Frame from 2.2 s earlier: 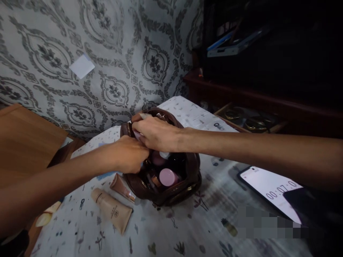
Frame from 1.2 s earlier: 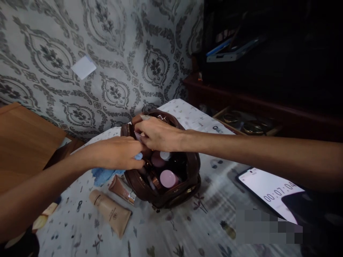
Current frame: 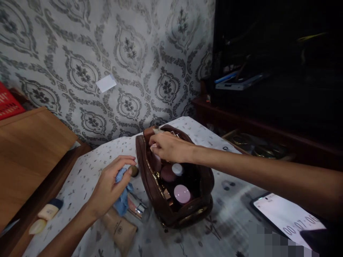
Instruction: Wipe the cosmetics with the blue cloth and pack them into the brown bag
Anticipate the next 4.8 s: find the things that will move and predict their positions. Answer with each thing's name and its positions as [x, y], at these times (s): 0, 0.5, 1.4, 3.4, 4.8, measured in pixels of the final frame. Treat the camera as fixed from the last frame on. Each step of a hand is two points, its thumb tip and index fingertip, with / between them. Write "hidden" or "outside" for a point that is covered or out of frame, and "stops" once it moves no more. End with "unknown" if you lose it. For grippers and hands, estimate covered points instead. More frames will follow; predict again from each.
blue cloth: [123, 191] [104, 209] [110, 214] hidden outside
left hand: [130, 167]/[136, 166] [112, 178]/[117, 176] [112, 208]/[116, 203] unknown
right hand: [155, 149]/[152, 150] [154, 146]/[152, 144] [133, 222]/[121, 212] [132, 228]/[125, 222] outside/[111, 212]

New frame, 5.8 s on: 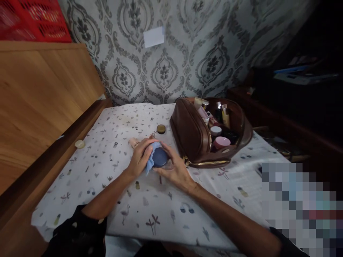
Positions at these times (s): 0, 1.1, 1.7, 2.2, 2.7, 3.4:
blue cloth: [151, 157] [151, 154] [148, 156] [147, 150] [148, 157] [152, 157]
beige jar with navy lid: [160, 157] [160, 150] [159, 155] [162, 151] [160, 155] [163, 155]
left hand: [152, 145]/[160, 143] [163, 160]/[157, 144] [152, 141]/[158, 156] [151, 142]/[151, 152] [160, 162]/[162, 142] [158, 151]/[157, 156]
right hand: [152, 169]/[158, 141] [162, 154]/[161, 145] [161, 160]/[159, 142] [156, 160]/[158, 147] [157, 164]/[158, 144] [163, 160]/[164, 139]

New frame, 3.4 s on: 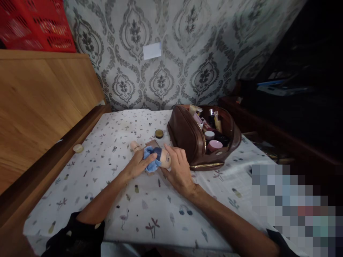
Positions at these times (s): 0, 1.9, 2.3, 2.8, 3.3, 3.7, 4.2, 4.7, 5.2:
blue cloth: [151, 159] [156, 137] [198, 121] [189, 121] [188, 121] [188, 122] stops
beige jar with navy lid: [162, 157] [169, 154] [245, 98] [199, 101] [188, 108] [192, 109] [198, 107] stops
pale pink tube: [198, 120] [198, 120] [198, 120] [198, 120] [198, 120] [198, 120] [195, 118] [192, 116] [191, 116]
left hand: [157, 153]/[156, 159] [163, 142]/[160, 140] [197, 119]/[208, 115] [190, 118]/[198, 118] [190, 119]/[197, 118] [189, 121]/[198, 117] [186, 120]/[195, 116] stops
right hand: [162, 162]/[163, 142] [168, 162]/[169, 138] [229, 105]/[247, 87] [194, 106]/[197, 94] [191, 111]/[187, 110] [197, 112]/[191, 110] [198, 124]/[192, 122] [199, 118]/[191, 114] unknown

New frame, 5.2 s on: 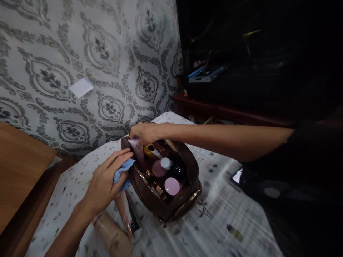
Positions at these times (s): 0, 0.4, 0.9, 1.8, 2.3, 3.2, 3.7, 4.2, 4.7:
blue cloth: [123, 171] [124, 171] [125, 171] [119, 174] [119, 176] [96, 194] [97, 211] [99, 233] outside
left hand: [124, 167]/[134, 155] [125, 166]/[136, 154] [126, 167]/[136, 154] [121, 170]/[129, 158] [120, 171]/[131, 158] [86, 200]/[97, 181] unknown

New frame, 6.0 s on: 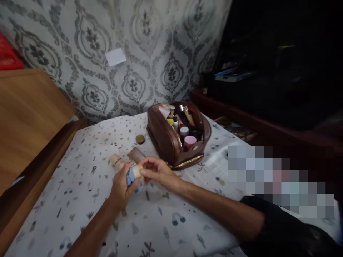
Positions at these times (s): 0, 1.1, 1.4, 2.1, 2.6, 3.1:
blue cloth: [132, 178] [134, 180] [132, 178] [171, 146] [168, 144] [165, 149]
small pale yellow jar: [137, 171] [136, 171] [132, 169] [182, 118] [163, 123] hidden
left hand: [141, 174]/[138, 166] [142, 173]/[137, 162] [142, 172]/[136, 159] [172, 143]/[183, 133] [169, 143]/[181, 134] [162, 144]/[176, 136]
right hand: [140, 172]/[140, 167] [143, 165]/[141, 169] [139, 172]/[139, 163] [206, 114]/[208, 105] [179, 119]/[173, 117] [174, 124]/[173, 126]

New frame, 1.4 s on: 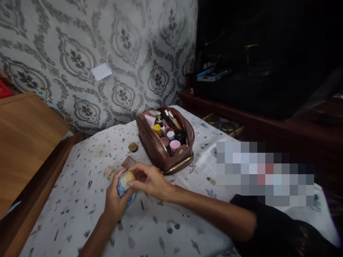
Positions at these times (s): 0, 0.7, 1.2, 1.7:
blue cloth: [123, 190] [155, 155] [151, 153] [148, 158]
small pale yellow jar: [127, 179] [180, 116] [158, 125] hidden
left hand: [132, 182]/[126, 170] [155, 150]/[165, 140] [153, 151]/[163, 141] [146, 153]/[159, 143]
right hand: [126, 184]/[128, 174] [179, 121]/[181, 112] [162, 126]/[156, 125] [158, 131]/[159, 132]

